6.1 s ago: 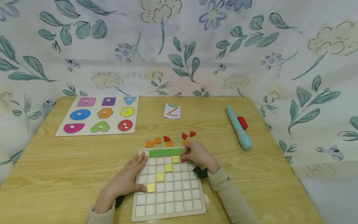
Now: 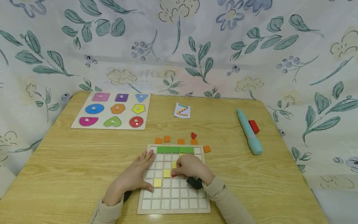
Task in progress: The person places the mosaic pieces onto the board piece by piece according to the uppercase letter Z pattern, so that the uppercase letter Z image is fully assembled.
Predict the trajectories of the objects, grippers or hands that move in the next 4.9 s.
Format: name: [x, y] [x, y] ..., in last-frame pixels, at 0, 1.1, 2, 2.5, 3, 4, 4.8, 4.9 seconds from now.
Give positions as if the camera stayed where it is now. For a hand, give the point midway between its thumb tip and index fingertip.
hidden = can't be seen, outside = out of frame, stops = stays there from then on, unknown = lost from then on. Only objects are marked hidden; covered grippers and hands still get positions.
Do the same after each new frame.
red quarter-circle tile: [194, 136] [189, 138] [188, 139] [187, 140] [167, 181] stops
right hand: [173, 173] [190, 137] [183, 140] [184, 142] [163, 176] [196, 143] [202, 147] [202, 146]

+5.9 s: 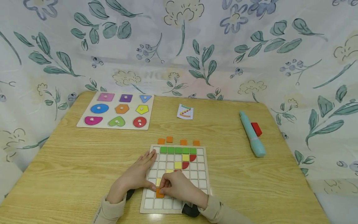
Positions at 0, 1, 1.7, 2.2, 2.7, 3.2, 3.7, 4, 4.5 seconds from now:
orange square tile: [161, 141] [161, 141] [162, 140] [171, 163] [168, 191] stops
right hand: [157, 191] [156, 144] [157, 141] [166, 162] [165, 190] [165, 189] [163, 140] [164, 139] [166, 141]

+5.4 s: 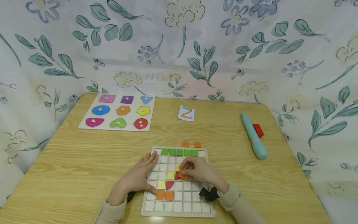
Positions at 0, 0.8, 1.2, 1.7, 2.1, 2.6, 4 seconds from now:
orange square tile: [182, 174] [178, 196] stops
orange square tile: [186, 144] [186, 144] [186, 144] [186, 143] [187, 144] [189, 178] [188, 195]
right hand: [177, 172] [172, 189] [181, 144] [180, 141] [183, 141] [184, 171] unknown

